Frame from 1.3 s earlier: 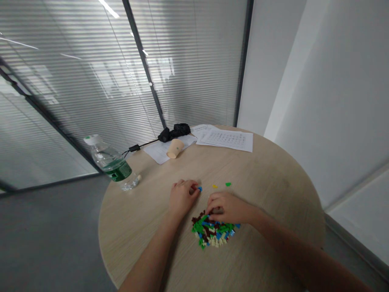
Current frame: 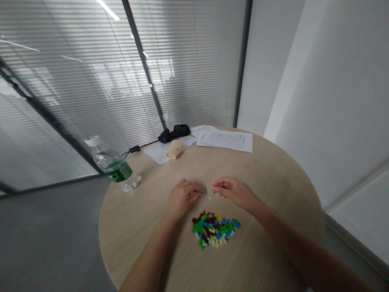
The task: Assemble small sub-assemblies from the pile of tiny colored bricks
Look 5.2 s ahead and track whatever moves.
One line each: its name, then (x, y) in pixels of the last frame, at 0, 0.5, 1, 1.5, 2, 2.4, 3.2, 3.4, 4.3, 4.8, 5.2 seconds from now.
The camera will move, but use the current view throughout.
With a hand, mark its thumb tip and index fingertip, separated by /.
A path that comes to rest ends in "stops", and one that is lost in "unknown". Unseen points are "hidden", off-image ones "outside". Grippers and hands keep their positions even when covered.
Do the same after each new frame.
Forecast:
tiny brown brick: (209, 213) (209, 213) (209, 213) (209, 213) (210, 212) (208, 201) (183, 195) (183, 195) hidden hidden hidden
left hand: (201, 193)/(201, 194) (199, 195)/(197, 195) (201, 192)/(201, 186) (199, 192)/(199, 186) (198, 191)/(201, 190) (205, 198)/(209, 198) (180, 189)/(181, 190) (181, 190)/(182, 191) (185, 189)/(186, 191) (190, 189)/(192, 191) (190, 190)/(193, 191)
right hand: (214, 191)/(213, 188) (216, 191)/(213, 186) (215, 191)/(213, 186) (214, 200)/(211, 197) (210, 215)/(206, 214) (211, 203)/(209, 204) (215, 193)/(211, 191) (214, 193)/(210, 192) (212, 223)/(211, 220) (210, 222)/(211, 221) (211, 220)/(210, 217)

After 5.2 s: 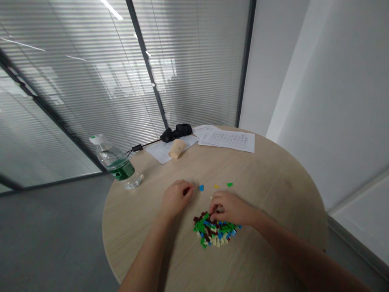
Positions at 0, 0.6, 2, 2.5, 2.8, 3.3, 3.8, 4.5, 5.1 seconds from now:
tiny brown brick: (210, 215) (209, 201) (183, 194) hidden hidden hidden hidden hidden hidden
tiny green brick: hidden hidden (206, 216) (206, 216) (206, 216) (232, 185) stops
left hand: (192, 189)/(194, 190) (208, 202)/(209, 202) (182, 187)/(182, 189) (188, 188)/(190, 189) (188, 188)/(190, 189) (188, 187)/(190, 189) (188, 188)/(191, 190) (189, 188)/(191, 190) (194, 190)/(196, 192)
right hand: (212, 219)/(212, 216) (208, 204)/(209, 203) (215, 198)/(212, 200) (209, 217)/(203, 218) (209, 217)/(207, 218) (235, 184)/(234, 186) (234, 187)/(233, 185) (232, 187)/(230, 185) (218, 212)/(213, 214)

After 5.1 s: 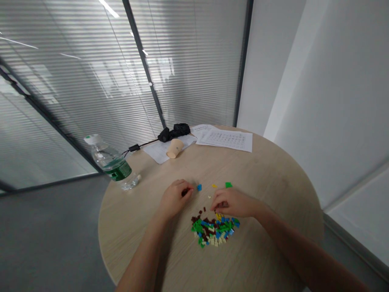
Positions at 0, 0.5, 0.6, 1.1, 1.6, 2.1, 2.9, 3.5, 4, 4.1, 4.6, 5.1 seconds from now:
tiny brown brick: (215, 212) (211, 202) (209, 199) (185, 191) (183, 193) (183, 193) hidden hidden hidden hidden hidden hidden
tiny brown brick: (204, 209) (204, 209) (204, 209) (204, 209) (204, 209) (204, 209) (205, 210) (206, 198) (189, 191) (185, 189) (184, 192) hidden
left hand: (192, 190)/(195, 192) (205, 196)/(205, 202) (208, 199)/(206, 206) (188, 189)/(188, 193) (181, 190)/(181, 193) (180, 193)/(181, 193) (182, 195)/(182, 194) (208, 199)/(205, 205) (192, 191)/(191, 194) (186, 188)/(185, 192) (182, 194)/(182, 195) (190, 194)/(193, 188)
right hand: (216, 212)/(211, 214) (212, 203)/(210, 205) (210, 201)/(209, 202) (212, 195)/(210, 194) (214, 197)/(210, 198) (214, 198)/(210, 199) (206, 212)/(202, 212) (206, 202)/(207, 200) (210, 198)/(206, 196) (211, 197)/(207, 195) (211, 198)/(207, 198) (211, 199)/(207, 198)

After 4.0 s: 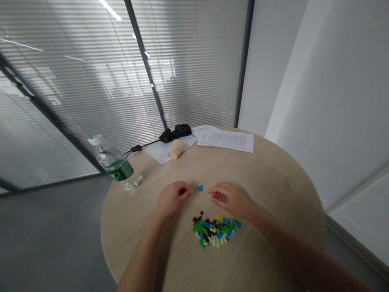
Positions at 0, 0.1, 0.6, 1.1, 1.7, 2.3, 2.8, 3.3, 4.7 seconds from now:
tiny brown brick: (202, 213) (202, 213) (202, 213) (202, 213) (202, 213) (209, 203) (208, 200) (184, 192) (183, 195)
left hand: (193, 191)/(192, 194) (187, 189)/(187, 192) (184, 194)/(183, 195) (191, 194)/(194, 189) (190, 193)/(192, 194) (202, 195)/(203, 200) (210, 199)/(207, 206) (185, 190)/(184, 195) (181, 194)/(180, 196)
right hand: (211, 198)/(208, 196) (212, 198)/(209, 195) (213, 199)/(209, 198) (212, 199)/(208, 198) (208, 211)/(200, 213) (210, 206)/(208, 205) (207, 203)/(209, 202) (213, 197)/(210, 197) (212, 198)/(210, 200)

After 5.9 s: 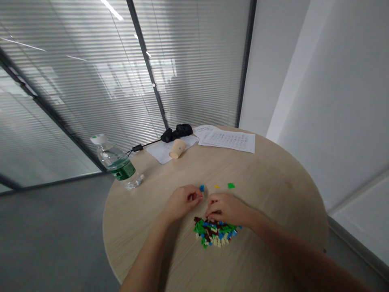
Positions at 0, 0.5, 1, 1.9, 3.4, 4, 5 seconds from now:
tiny brown brick: (207, 218) (208, 202) (183, 191) (184, 193) hidden hidden hidden
left hand: (199, 198)/(201, 200) (204, 205)/(207, 204) (183, 190)/(184, 191) (185, 195)/(187, 194) (191, 194)/(192, 194) (191, 189)/(193, 188) (193, 190)/(194, 190)
right hand: (209, 217)/(206, 219) (208, 203)/(210, 208) (212, 195)/(208, 192) (214, 196)/(208, 192) (209, 218)/(207, 221) (208, 221)/(207, 223) (215, 222)/(211, 224)

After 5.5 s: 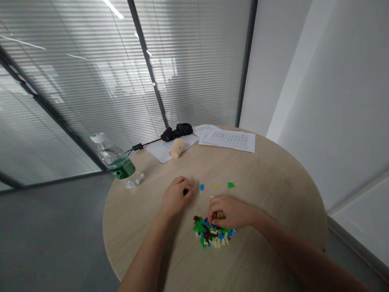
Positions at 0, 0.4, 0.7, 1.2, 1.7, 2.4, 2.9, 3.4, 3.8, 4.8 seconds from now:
tiny brown brick: hidden hidden (210, 218) (210, 198) (209, 199) (184, 191) (184, 192) hidden hidden hidden
left hand: (192, 189)/(194, 188) (191, 189)/(194, 188) (192, 189)/(194, 189) (206, 195)/(206, 200) (211, 200)/(208, 204) (182, 190)/(183, 191) (183, 192)/(185, 192) (184, 192)/(188, 192) (184, 192)/(189, 193) (193, 194)/(195, 194)
right hand: (214, 222)/(210, 225) (211, 218)/(209, 221) (212, 219)/(209, 221) (213, 200)/(210, 200) (208, 203)/(210, 201) (214, 198)/(210, 194) (213, 199)/(210, 195) (214, 198)/(209, 197) (214, 199)/(210, 198) (205, 219)/(205, 221)

